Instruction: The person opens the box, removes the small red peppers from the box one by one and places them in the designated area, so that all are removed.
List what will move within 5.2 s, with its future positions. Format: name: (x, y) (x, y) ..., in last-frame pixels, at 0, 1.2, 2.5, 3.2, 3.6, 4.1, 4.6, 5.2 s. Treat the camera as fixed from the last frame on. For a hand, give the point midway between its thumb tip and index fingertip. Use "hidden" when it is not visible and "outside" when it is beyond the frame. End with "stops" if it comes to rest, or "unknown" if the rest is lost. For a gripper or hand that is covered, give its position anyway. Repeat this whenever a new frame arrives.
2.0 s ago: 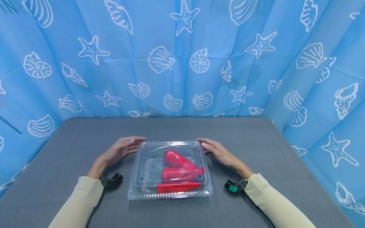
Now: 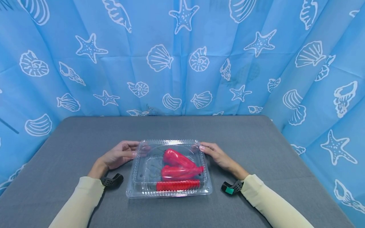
clear plastic clamshell box: (169, 168) (163, 149) (164, 149) (163, 149) (166, 152) (169, 157) stops
small red pepper: (181, 160) (171, 140) (172, 139) (172, 140) (174, 143) (180, 158) stops
small red pepper: (180, 172) (173, 150) (173, 149) (174, 149) (175, 155) (179, 172) stops
left hand: (145, 150) (140, 138) (140, 138) (140, 138) (142, 141) (147, 149) (149, 152) (149, 152)
right hand: (200, 148) (198, 143) (194, 145) (196, 145) (199, 139) (206, 132) (208, 127) (206, 121)

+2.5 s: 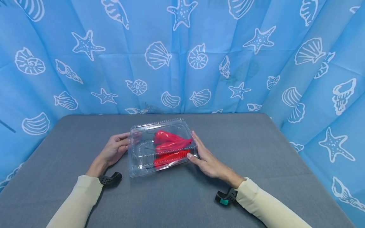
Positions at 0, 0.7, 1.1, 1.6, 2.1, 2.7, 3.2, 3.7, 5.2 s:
clear plastic clamshell box: (163, 148) (162, 147) (165, 150) (168, 155) stops
small red pepper: (171, 137) (171, 138) (173, 141) (179, 157) stops
small red pepper: (172, 147) (173, 147) (174, 153) (177, 170) stops
left hand: (139, 137) (139, 137) (141, 139) (146, 147) stops
right hand: (193, 143) (194, 143) (198, 137) (205, 131) (207, 125) (205, 119) (202, 121) (201, 126) (197, 130)

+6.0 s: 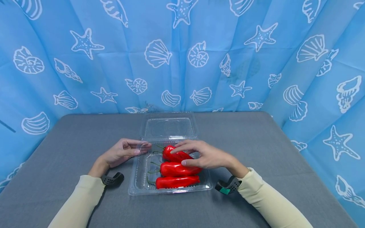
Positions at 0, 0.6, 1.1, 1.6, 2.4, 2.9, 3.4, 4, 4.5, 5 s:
small red pepper: (179, 156) (178, 157) (182, 153) (185, 147) (197, 131) (205, 125) (210, 127) (211, 131) stops
right hand: (182, 159) (179, 163) (182, 156) (185, 147) (198, 128) (207, 121) (211, 122) (212, 126) (211, 128) (210, 129)

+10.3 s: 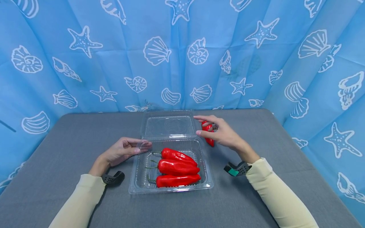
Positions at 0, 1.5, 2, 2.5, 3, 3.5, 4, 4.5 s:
right hand: (199, 126) (181, 155) (179, 165) (178, 170) (178, 172) (178, 174) (178, 171) (179, 167)

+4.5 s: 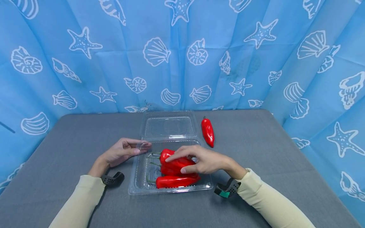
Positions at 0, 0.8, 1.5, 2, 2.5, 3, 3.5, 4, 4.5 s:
small red pepper: (179, 162) (183, 156) (187, 151) (191, 144) (198, 136) (205, 130) (212, 126) (217, 124) (220, 125)
right hand: (179, 168) (182, 158) (186, 151) (190, 146) (198, 136) (205, 129) (211, 123) (216, 121) (220, 121)

